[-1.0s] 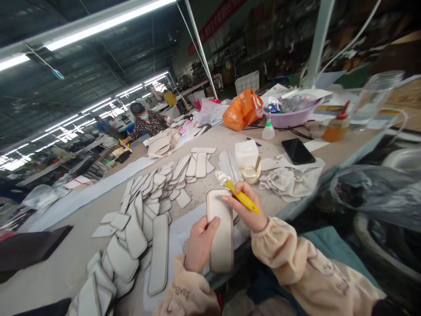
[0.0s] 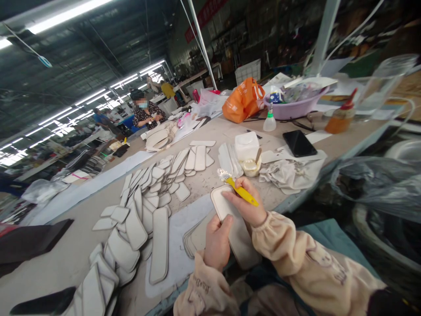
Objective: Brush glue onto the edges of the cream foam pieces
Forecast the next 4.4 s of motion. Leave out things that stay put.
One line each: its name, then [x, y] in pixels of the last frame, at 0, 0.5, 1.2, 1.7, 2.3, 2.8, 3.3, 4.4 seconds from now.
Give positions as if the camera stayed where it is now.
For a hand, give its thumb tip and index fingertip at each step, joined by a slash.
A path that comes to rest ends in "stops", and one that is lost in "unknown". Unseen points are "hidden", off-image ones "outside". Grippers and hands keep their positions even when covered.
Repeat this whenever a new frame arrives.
yellow glue brush: [240, 190] [240, 188] [238, 189] [238, 189] [242, 185] [239, 193] [237, 198] [237, 201]
cream foam piece with gray border: [236, 227] [233, 220] [236, 226] [237, 228] [229, 225] [208, 220] [210, 222] [211, 223]
left hand: [231, 214]/[234, 210] [238, 218]/[242, 218] [243, 243]/[244, 238] [246, 244]/[245, 237] [236, 253]/[231, 241] [187, 241]/[181, 229] [188, 240]/[182, 233] [215, 263]/[207, 238]
right hand: [225, 194]/[237, 190] [225, 193]/[237, 189] [224, 195]/[236, 188] [223, 196]/[236, 188] [228, 192]/[240, 184] [227, 200]/[236, 192] [227, 204]/[234, 197] [231, 207]/[232, 199]

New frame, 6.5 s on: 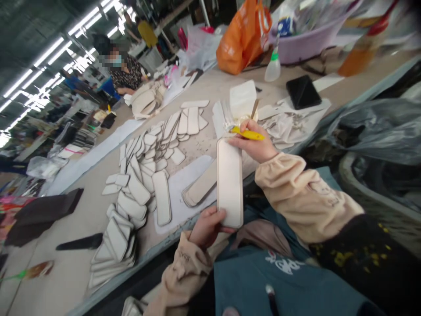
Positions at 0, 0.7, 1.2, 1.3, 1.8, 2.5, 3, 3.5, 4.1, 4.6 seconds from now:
yellow glue brush: [246, 133] [242, 144] [238, 146] [237, 149] [243, 142] [243, 137] [235, 146] [260, 111] [248, 118] [263, 115]
cream foam piece with gray border: [230, 183] [230, 196] [231, 198] [232, 200] [212, 186] [192, 122] stops
left hand: [227, 213]/[233, 213] [229, 202]/[233, 197] [226, 194]/[233, 195] [226, 193]/[232, 195] [204, 175]/[208, 178] [183, 137]/[180, 134] [203, 202]/[191, 187] [198, 201]/[187, 189] stops
right hand: [230, 144]/[243, 136] [226, 152]/[237, 144] [225, 157]/[235, 149] [224, 160]/[233, 151] [230, 144]/[238, 141] [233, 137]/[233, 137] [233, 138]/[231, 145] [253, 107]/[257, 115] [241, 119]/[246, 122] [257, 110]/[259, 117]

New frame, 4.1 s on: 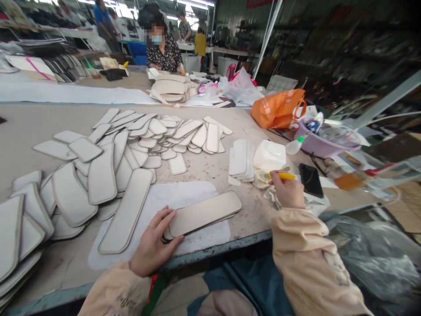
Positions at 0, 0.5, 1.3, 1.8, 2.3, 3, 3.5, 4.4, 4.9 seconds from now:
yellow glue brush: [278, 176] [299, 185] [208, 218] [232, 206] [244, 207] [234, 208] [256, 198] [249, 202] [209, 223]
left hand: [179, 234]/[177, 212] [179, 234]/[177, 211] [181, 238]/[171, 206] [181, 236]/[173, 206] [182, 236]/[173, 207] [182, 236]/[174, 207] [181, 235]/[173, 208] [182, 236]/[174, 208] [185, 241]/[175, 208]
right hand: [272, 173]/[270, 176] [298, 178]/[290, 182] [203, 214]/[202, 216] [226, 201]/[225, 205] [237, 202]/[235, 204] [230, 203]/[229, 223] [252, 193]/[248, 199] [244, 196]/[241, 200] [204, 220]/[201, 224]

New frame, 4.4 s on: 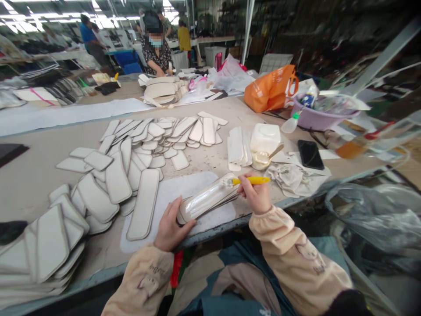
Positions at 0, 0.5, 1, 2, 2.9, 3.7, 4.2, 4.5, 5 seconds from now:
yellow glue brush: [248, 181] [214, 203] [235, 190] [265, 172] [337, 163] [330, 163] [323, 163] stops
left hand: [194, 219]/[184, 197] [197, 223]/[184, 196] [197, 222]/[184, 196] [194, 220]/[185, 197] [237, 160]/[234, 154] [235, 161]/[230, 161] [234, 159]/[232, 158] [236, 159]/[234, 159] [237, 157]/[232, 158]
right hand: [242, 176]/[241, 180] [208, 200]/[208, 206] [228, 187]/[227, 200] [262, 166]/[257, 170] [345, 155]/[329, 158] [337, 155]/[322, 157] [330, 155]/[316, 158] [327, 155]/[314, 158] [327, 155]/[311, 157]

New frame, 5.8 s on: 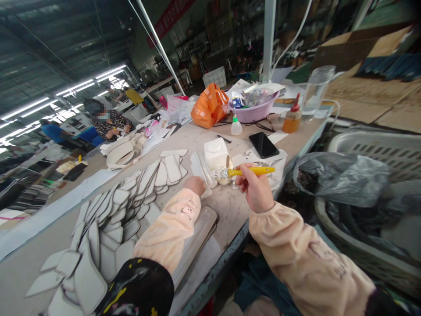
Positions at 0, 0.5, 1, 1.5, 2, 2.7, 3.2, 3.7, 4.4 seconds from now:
yellow glue brush: [246, 171] [227, 183] [212, 204] [211, 206] [212, 206] [210, 204] [211, 213] stops
thin cream foam strip: [198, 172] [167, 214] [171, 245] [177, 245] [177, 253] [173, 255] [184, 252] stops
left hand: [203, 184]/[201, 186] [132, 219]/[139, 218] [129, 288]/[137, 289] [148, 281]/[153, 283] [145, 301]/[142, 292] [145, 298]/[144, 293] [164, 286]/[156, 284] [165, 285]/[157, 283] [166, 303]/[155, 289]
right hand: [242, 165]/[238, 169] [219, 186]/[217, 178] [200, 213]/[206, 206] [201, 214]/[206, 207] [200, 219]/[212, 203] [196, 214]/[207, 203] [204, 217]/[204, 212] stops

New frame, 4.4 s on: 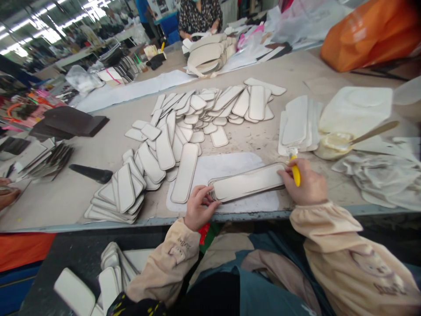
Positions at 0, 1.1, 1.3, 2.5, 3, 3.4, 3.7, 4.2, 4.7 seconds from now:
left hand: [220, 201]/[213, 188] [221, 203]/[224, 197] [221, 204]/[225, 197] [221, 203]/[228, 197] [221, 203]/[225, 196] [215, 193]/[213, 184] [218, 192]/[215, 181] [219, 192]/[220, 186] [219, 191]/[219, 186]

